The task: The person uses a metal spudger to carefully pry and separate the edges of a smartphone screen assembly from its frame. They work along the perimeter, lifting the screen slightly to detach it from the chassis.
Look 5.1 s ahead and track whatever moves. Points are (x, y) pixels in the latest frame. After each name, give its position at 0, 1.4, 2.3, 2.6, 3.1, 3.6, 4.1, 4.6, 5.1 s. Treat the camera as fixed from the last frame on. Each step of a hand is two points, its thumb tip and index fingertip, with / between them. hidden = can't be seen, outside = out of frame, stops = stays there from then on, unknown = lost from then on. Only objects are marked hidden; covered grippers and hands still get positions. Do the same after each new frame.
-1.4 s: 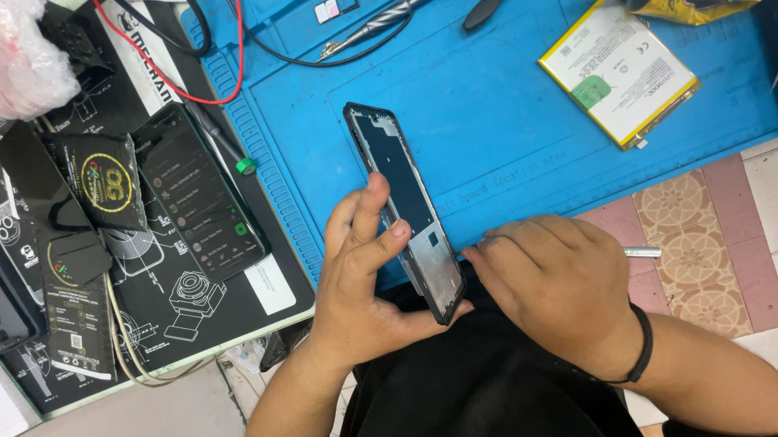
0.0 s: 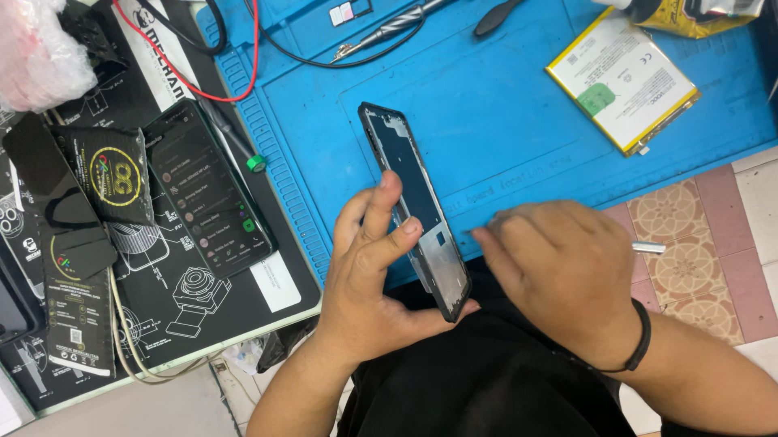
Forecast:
smartphone chassis frame: (415, 211) (410, 203) (406, 211) (407, 211) (403, 197) (392, 184) (395, 186) (400, 188) (403, 191)
silver metal spudger blade: (566, 238) (553, 248) (545, 262) (539, 198) (486, 120) (464, 100) (469, 103) (486, 118) (505, 163)
left hand: (470, 309)/(421, 220) (466, 295)/(412, 213) (464, 303)/(409, 223) (465, 302)/(406, 220) (459, 283)/(402, 199) (446, 272)/(388, 177) (451, 275)/(390, 182) (453, 276)/(401, 184) (458, 279)/(404, 190)
right hand: (481, 235)/(506, 240) (466, 234)/(495, 248) (463, 241)/(489, 253) (454, 181)/(485, 195) (410, 114)/(432, 117) (392, 92)/(415, 97) (396, 94)/(420, 100) (403, 112)/(431, 122) (425, 154)/(453, 169)

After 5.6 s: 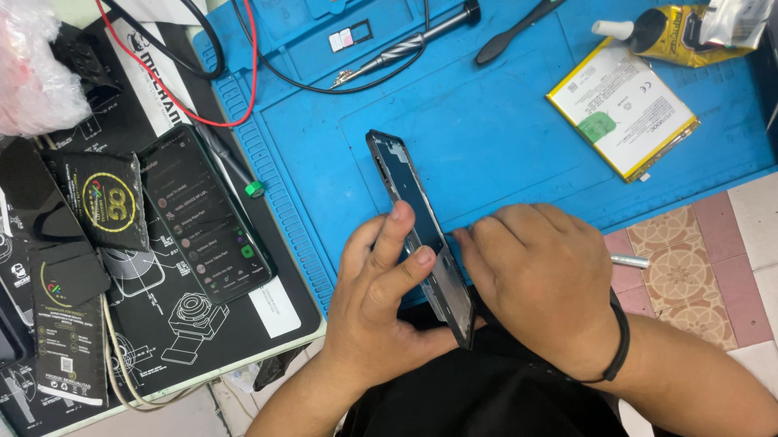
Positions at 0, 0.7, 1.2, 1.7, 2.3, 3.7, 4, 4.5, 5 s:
smartphone chassis frame: (422, 238) (425, 250) (425, 252) (423, 251) (420, 248) (346, 263) (328, 285) (315, 289) (348, 299)
silver metal spudger blade: (547, 248) (585, 317) (606, 292) (552, 261) (552, 259) (575, 217) (573, 175) (688, 107) (698, 116)
black and green toothbrush: (535, 15) (535, 15) (535, 15) (535, 15) (535, 15) (535, 15) (535, 15) (535, 15) outside
left hand: (481, 324)/(431, 251) (480, 338)/(439, 268) (479, 342)/(438, 271) (478, 338)/(432, 269) (477, 337)/(429, 266) (360, 293)/(323, 260) (320, 314)/(305, 234) (315, 317)/(305, 231) (339, 321)/(336, 259)
right hand: (460, 233)/(481, 243) (491, 309)/(517, 318) (511, 293)/(544, 295) (471, 256)/(491, 258) (468, 259)/(491, 260) (499, 224)/(500, 211) (507, 202)/(506, 185) (628, 93)/(626, 98) (559, 43)/(547, 49)

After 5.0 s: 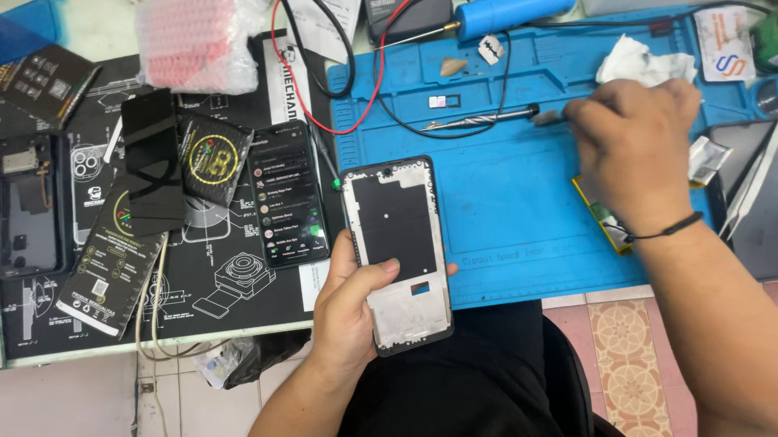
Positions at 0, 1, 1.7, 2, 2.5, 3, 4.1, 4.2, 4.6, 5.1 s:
smartphone chassis frame: (397, 254) (417, 259) (404, 218) (388, 193) (375, 193) (374, 195) (344, 196) (340, 192) (342, 202) (358, 207)
silver metal spudger blade: (669, 187) (677, 204) stops
black and green toothbrush: (602, 109) (603, 178) (536, 268) (529, 325) (545, 290) (501, 312) (484, 333) (492, 335) (503, 340) (513, 340)
left hand: (388, 266)/(394, 223) (401, 266)/(403, 241) (393, 237)/(388, 212) (388, 223)/(370, 184) (384, 233)/(364, 180) (317, 205)/(403, 176) (267, 236)/(362, 162) (258, 228)/(354, 153) (256, 232)/(352, 161) (269, 230)/(364, 166)
right hand: (585, 124)/(577, 125) (570, 165)/(537, 130) (521, 288)/(472, 277) (490, 331)/(453, 312) (514, 290)/(478, 268) (474, 330)/(449, 312) (447, 342)/(406, 304) (469, 343)/(424, 304) (475, 344)/(428, 316) (477, 323)/(440, 305)

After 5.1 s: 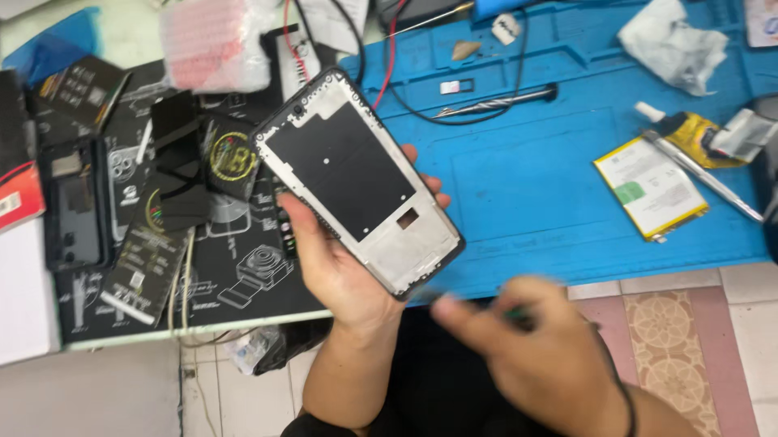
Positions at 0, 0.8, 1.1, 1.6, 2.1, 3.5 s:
smartphone chassis frame: (357, 183) (412, 221) (443, 237) (470, 263) (465, 260) (465, 229)
black and green toothbrush: (517, 316) (686, 79) (674, 80) stops
left hand: (272, 208)/(361, 142) (342, 211)/(436, 178) (374, 214)/(472, 197) (399, 232)/(497, 221) (400, 233)/(482, 215) (419, 222)/(458, 209)
right hand: (483, 300)/(441, 280) (642, 104)/(640, 76) (536, 186)/(529, 158) (537, 211)/(534, 164) (521, 235)/(524, 167) (473, 333)/(485, 249)

